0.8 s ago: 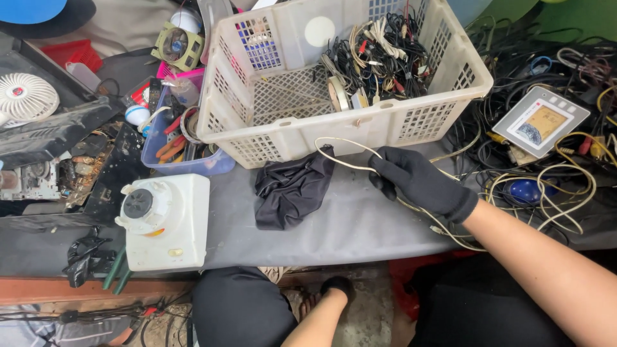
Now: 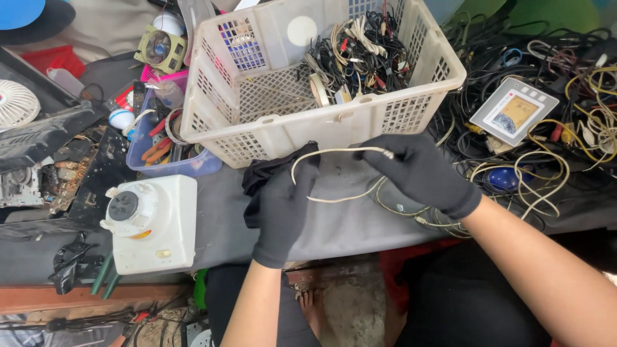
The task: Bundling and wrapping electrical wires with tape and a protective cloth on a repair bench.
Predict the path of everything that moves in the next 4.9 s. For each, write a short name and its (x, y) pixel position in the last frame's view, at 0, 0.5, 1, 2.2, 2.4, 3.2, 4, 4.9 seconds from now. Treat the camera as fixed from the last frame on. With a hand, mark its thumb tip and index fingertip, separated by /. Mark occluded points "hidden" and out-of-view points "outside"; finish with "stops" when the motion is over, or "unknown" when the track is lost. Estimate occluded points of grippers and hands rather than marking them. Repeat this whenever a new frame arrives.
long off-white telephone cable: (342, 150) (379, 144) (355, 207) (353, 159) (370, 151) (329, 140) (329, 171) (332, 178)
left hand: (309, 170)/(314, 183) (282, 172)/(274, 194) (297, 175)/(306, 181) (334, 154)/(332, 171) (363, 166)/(354, 182) (322, 154)/(324, 155) (316, 149)/(319, 144) (311, 146)/(337, 145)
right hand: (364, 153)/(356, 155) (506, 84)/(524, 131) (473, 95)/(469, 88) (358, 161)/(352, 160) (374, 141)/(371, 143) (338, 149)/(339, 168) (329, 188)/(337, 205) (334, 189)/(340, 205)

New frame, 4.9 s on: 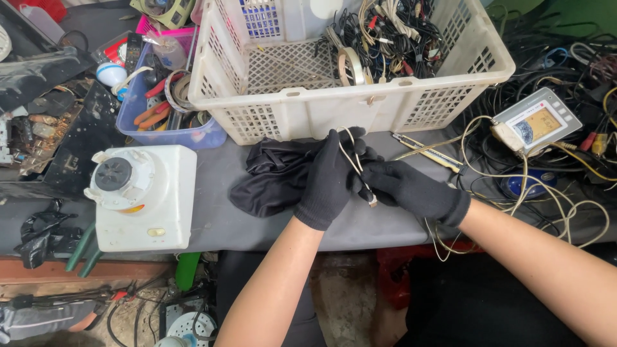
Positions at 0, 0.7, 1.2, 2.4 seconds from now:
long off-white telephone cable: (356, 166) (355, 194) (374, 174) (355, 168)
left hand: (334, 129)/(361, 131) (318, 129)/(329, 144) (369, 142)/(370, 140) (349, 135)/(356, 124)
right hand: (360, 178)/(365, 197) (352, 180)/(352, 187) (368, 167)/(370, 164) (359, 169)/(353, 177)

